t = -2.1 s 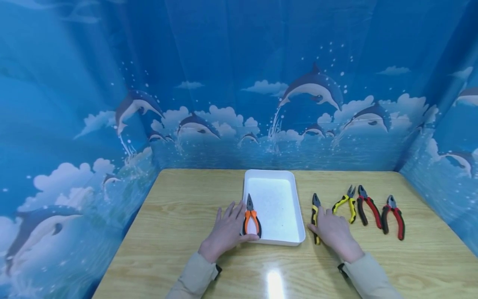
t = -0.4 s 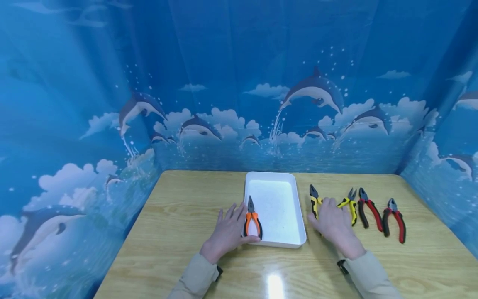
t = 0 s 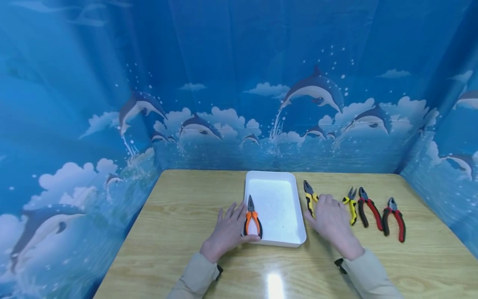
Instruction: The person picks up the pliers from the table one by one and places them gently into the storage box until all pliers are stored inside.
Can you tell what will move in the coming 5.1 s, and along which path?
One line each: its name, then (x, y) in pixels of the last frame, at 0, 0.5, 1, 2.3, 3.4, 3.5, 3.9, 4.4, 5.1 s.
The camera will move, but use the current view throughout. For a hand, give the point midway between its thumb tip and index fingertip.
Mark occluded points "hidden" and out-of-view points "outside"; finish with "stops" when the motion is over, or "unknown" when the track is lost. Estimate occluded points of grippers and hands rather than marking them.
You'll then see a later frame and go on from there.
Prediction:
yellow-black combination pliers: (312, 198) (307, 196) (301, 198) (284, 211) (274, 211) (274, 211) (274, 211) stops
right hand: (314, 211) (309, 210) (303, 211) (285, 221) (276, 222) (276, 222) (276, 224) (279, 228) (275, 227)

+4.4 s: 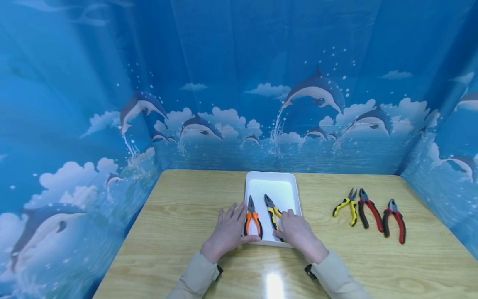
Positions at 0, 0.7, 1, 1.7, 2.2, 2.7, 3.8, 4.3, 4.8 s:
yellow-black combination pliers: (274, 212) (271, 211) (268, 210) stops
right hand: (279, 228) (276, 228) (273, 225) (269, 226) (268, 225) (267, 224) (277, 207) (290, 198) (310, 190)

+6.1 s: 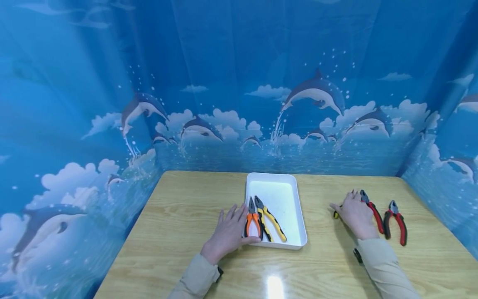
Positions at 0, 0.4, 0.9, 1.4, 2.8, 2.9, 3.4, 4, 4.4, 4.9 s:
bright yellow long-nose pliers: (347, 205) (349, 205) (349, 204) (347, 205) (338, 208) (338, 208) (335, 209) (332, 210) (329, 211) (323, 213)
right hand: (343, 200) (347, 205) (349, 208) (345, 212) (337, 216) (337, 217) (335, 220) (330, 222) (327, 223) (322, 224)

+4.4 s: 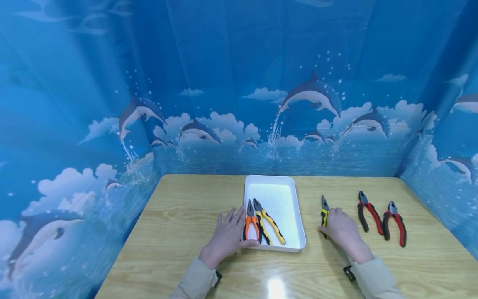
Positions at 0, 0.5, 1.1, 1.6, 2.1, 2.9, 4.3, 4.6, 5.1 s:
bright yellow long-nose pliers: (326, 213) (321, 214) (317, 216) (314, 218) (314, 218) (317, 218) (302, 204) (293, 205) (284, 213)
right hand: (326, 224) (321, 226) (317, 229) (314, 231) (315, 233) (317, 225) (305, 214) (296, 214) (285, 218)

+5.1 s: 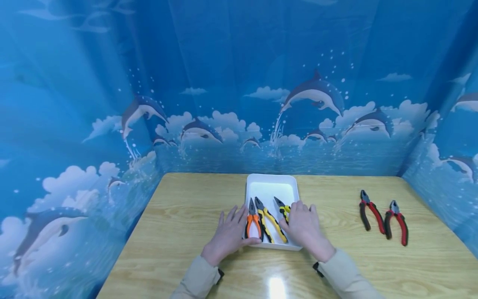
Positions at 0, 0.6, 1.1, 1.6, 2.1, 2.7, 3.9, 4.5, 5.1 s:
bright yellow long-nose pliers: (286, 212) (283, 215) (281, 217) (282, 219) stops
right hand: (287, 217) (284, 224) (283, 230) (284, 233) (284, 231) (289, 215) (351, 202) (369, 212) (367, 216)

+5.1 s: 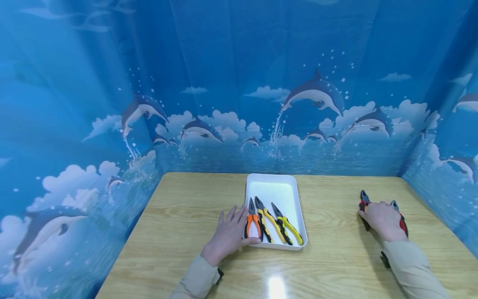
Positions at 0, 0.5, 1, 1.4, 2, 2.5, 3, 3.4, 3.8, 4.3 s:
red-black pliers: (367, 207) (367, 207) (360, 207) (357, 208) (351, 209) (344, 209) (339, 210) (336, 210) (331, 211) (327, 213)
right hand: (367, 216) (365, 217) (361, 218) (359, 218) (353, 218) (347, 218) (342, 218) (338, 219) (334, 221) (329, 223)

